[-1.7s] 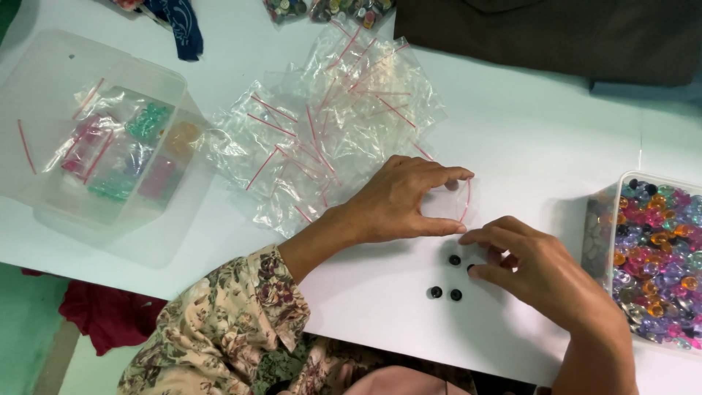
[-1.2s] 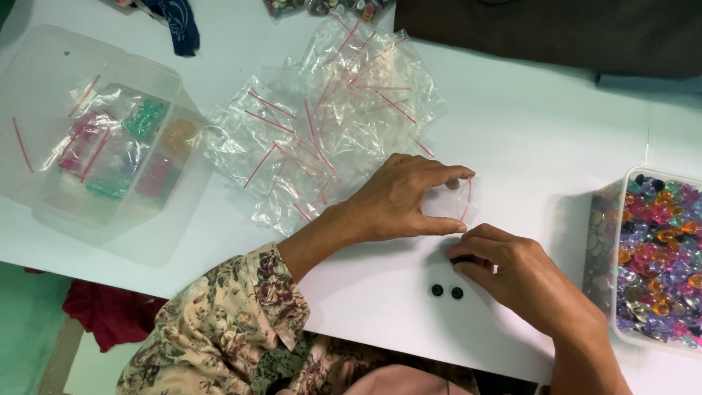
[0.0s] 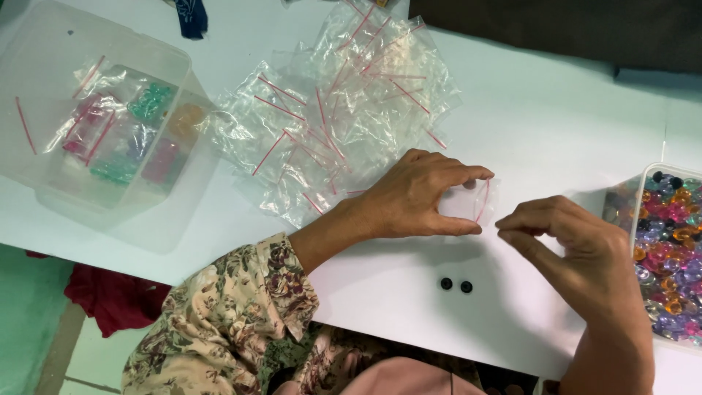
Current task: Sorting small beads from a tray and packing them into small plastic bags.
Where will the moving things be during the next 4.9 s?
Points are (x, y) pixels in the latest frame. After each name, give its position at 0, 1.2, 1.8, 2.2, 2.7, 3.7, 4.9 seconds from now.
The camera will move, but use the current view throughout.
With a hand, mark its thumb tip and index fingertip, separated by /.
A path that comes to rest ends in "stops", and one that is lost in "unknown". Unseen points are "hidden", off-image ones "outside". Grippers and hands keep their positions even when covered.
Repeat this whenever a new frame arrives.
small clear zip bag: (465, 202) (467, 200) (499, 220) (467, 224) (542, 178) (525, 183) (528, 184)
pair of black buttons: (456, 285) (486, 264) hidden hidden hidden hidden hidden
left hand: (473, 233)/(489, 177) (476, 231)/(490, 174) (481, 240)/(521, 206) (488, 183)/(513, 188) (500, 227)/(506, 182) (498, 196)/(492, 192) (504, 195)/(491, 201)
right hand: (503, 237)/(500, 224) (485, 272)/(471, 258) (542, 207)/(553, 177) (505, 221)/(514, 162) (513, 197)/(521, 190) (507, 202)/(510, 208) (510, 204)/(509, 210)

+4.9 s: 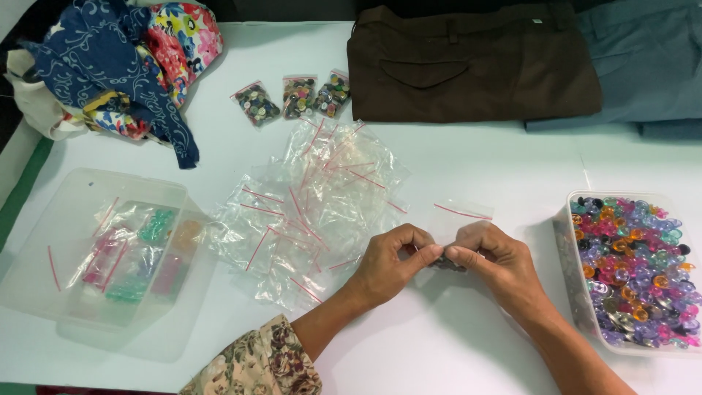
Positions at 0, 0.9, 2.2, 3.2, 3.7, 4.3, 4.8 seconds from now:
small clear zip bag: (456, 235) (449, 232) (452, 236) (450, 256) (451, 256) (448, 251) (445, 249)
left hand: (439, 248)/(433, 254) (440, 250)/(436, 249) (439, 253)/(434, 252) (445, 268)/(436, 267) (441, 258)/(441, 241) (430, 241)/(428, 238) (432, 248)/(430, 243)
right hand: (447, 254)/(449, 259) (454, 246)/(450, 251) (445, 253)/(446, 253) (448, 257)/(445, 248) (446, 258)/(445, 251) (424, 274)/(420, 265) (424, 274)/(421, 267)

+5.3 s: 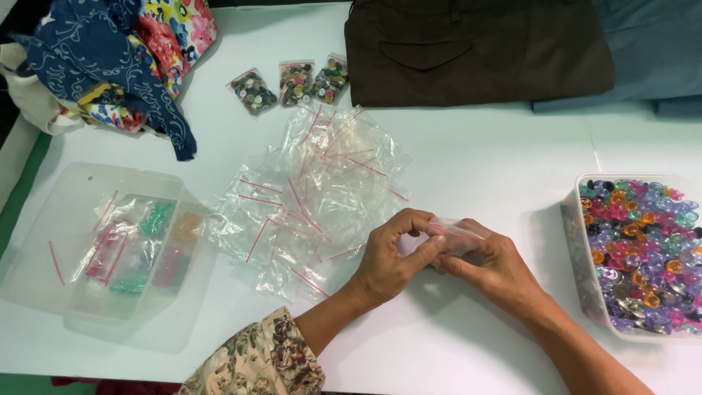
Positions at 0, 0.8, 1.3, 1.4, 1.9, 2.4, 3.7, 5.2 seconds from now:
small clear zip bag: (450, 240) (450, 235) (447, 231) (447, 233) (437, 250) (438, 251) (449, 256) (342, 220)
left hand: (441, 241)/(438, 238) (441, 240)/(437, 234) (437, 235)/(434, 231) (440, 239)/(437, 232) (444, 246)/(442, 244) (443, 248)/(440, 245) (448, 244)/(443, 246) (265, 231)/(263, 230)
right hand: (434, 262)/(432, 260) (463, 237)/(459, 236) (468, 232)/(464, 229) (467, 231)/(466, 230) (452, 249)/(449, 240) (454, 250)/(450, 245) (428, 267)/(435, 269) (360, 230)/(355, 208)

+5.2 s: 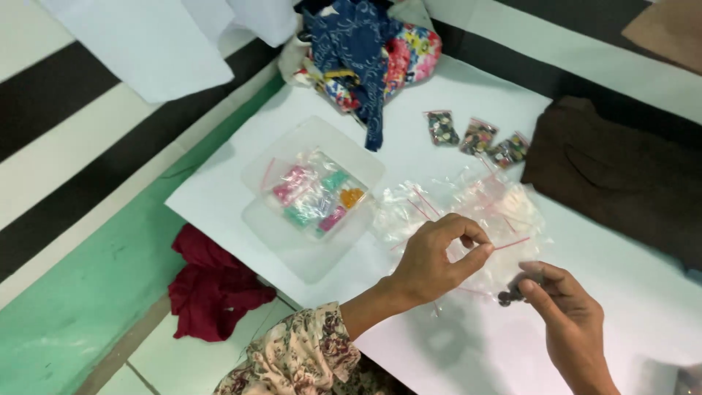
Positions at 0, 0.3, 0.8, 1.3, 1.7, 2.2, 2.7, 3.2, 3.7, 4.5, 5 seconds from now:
small clear zip bag: (513, 270) (384, 209) (324, 180) (315, 179) (318, 179) (309, 175) stops
pink button: hidden hidden hidden hidden hidden hidden hidden hidden outside (567, 323) (570, 327)
pink button: hidden hidden hidden hidden hidden hidden hidden hidden outside (578, 331) (581, 332)
left hand: (488, 249)/(485, 246) (352, 191)/(345, 191) (303, 166)/(298, 167) (289, 166)/(290, 166) (294, 166)/(296, 165) (425, 239)/(425, 231) outside outside outside (561, 328)/(565, 321) (586, 335)/(596, 333)
right hand: (524, 286)/(522, 267) (398, 214)/(404, 189) (329, 182)/(330, 163) (317, 175)/(321, 160) (331, 173)/(331, 169) (452, 240)/(449, 234) outside outside outside (577, 338)/(581, 327) (610, 362)/(619, 347)

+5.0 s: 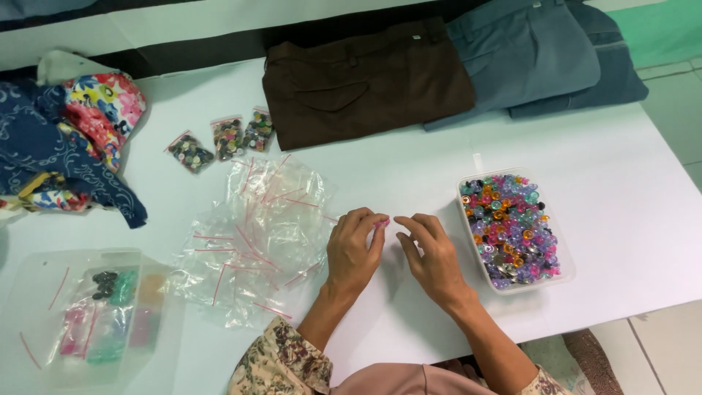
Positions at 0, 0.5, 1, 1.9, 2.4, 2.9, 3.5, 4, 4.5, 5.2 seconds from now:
pink button: hidden hidden (480, 197) (382, 229) (378, 240) (384, 243) (381, 240) stops
pink button: hidden hidden (506, 195) (415, 228) (387, 238) (391, 241) (388, 237) stops
left hand: (380, 226)/(384, 219) (470, 203)/(475, 199) (478, 203)/(475, 196) (380, 235)/(373, 229) (377, 245)/(371, 239) (382, 250)/(377, 239) (439, 236)/(441, 226) (516, 211)/(512, 202) (513, 210)/(508, 202) (400, 260)/(397, 254)
right hand: (402, 233)/(397, 220) (526, 206)/(519, 196) (513, 202)/(509, 193) (418, 231)/(413, 220) (391, 241)/(386, 235) (395, 244)/(390, 237) (448, 259)/(447, 245) (532, 208)/(533, 202) (525, 211)/(527, 207) (425, 260)/(424, 249)

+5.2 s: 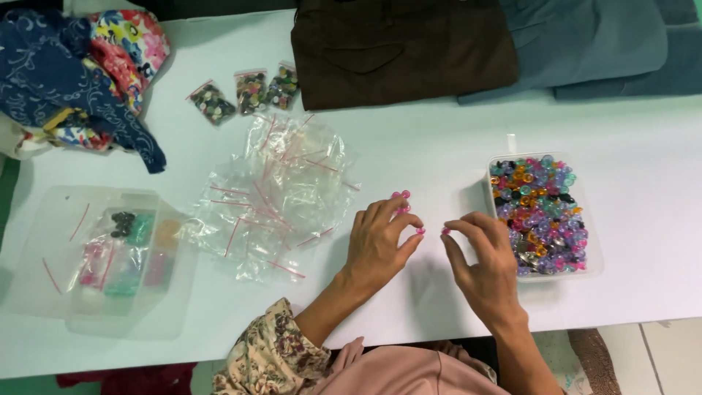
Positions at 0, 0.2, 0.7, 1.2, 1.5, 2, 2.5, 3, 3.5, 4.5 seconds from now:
pink button: (420, 232) (401, 232) (402, 231) (402, 232) (400, 231) stops
pink button: (445, 230) (418, 231) (410, 229) (415, 228) (411, 226) (404, 223) stops
pink button: hidden hidden hidden hidden hidden hidden hidden (484, 242) (394, 249) (398, 249)
pink button: hidden hidden hidden hidden hidden hidden hidden (530, 239) (411, 247) (406, 238)
left hand: (420, 234)/(418, 227) (399, 237)/(395, 227) (400, 237)/(395, 227) (409, 238)/(400, 225) (456, 224)/(454, 212) (509, 224)/(508, 222) (511, 223)/(507, 217) (483, 239)/(476, 237) (398, 251)/(390, 247) (531, 263)/(531, 253)
right hand: (447, 236)/(448, 225) (419, 234)/(418, 224) (411, 232)/(411, 223) (423, 235)/(421, 222) (473, 255)/(464, 244) (558, 234)/(561, 228) (546, 227)/(552, 225) (528, 245)/(539, 232) (411, 249)/(412, 242) (558, 262)/(566, 250)

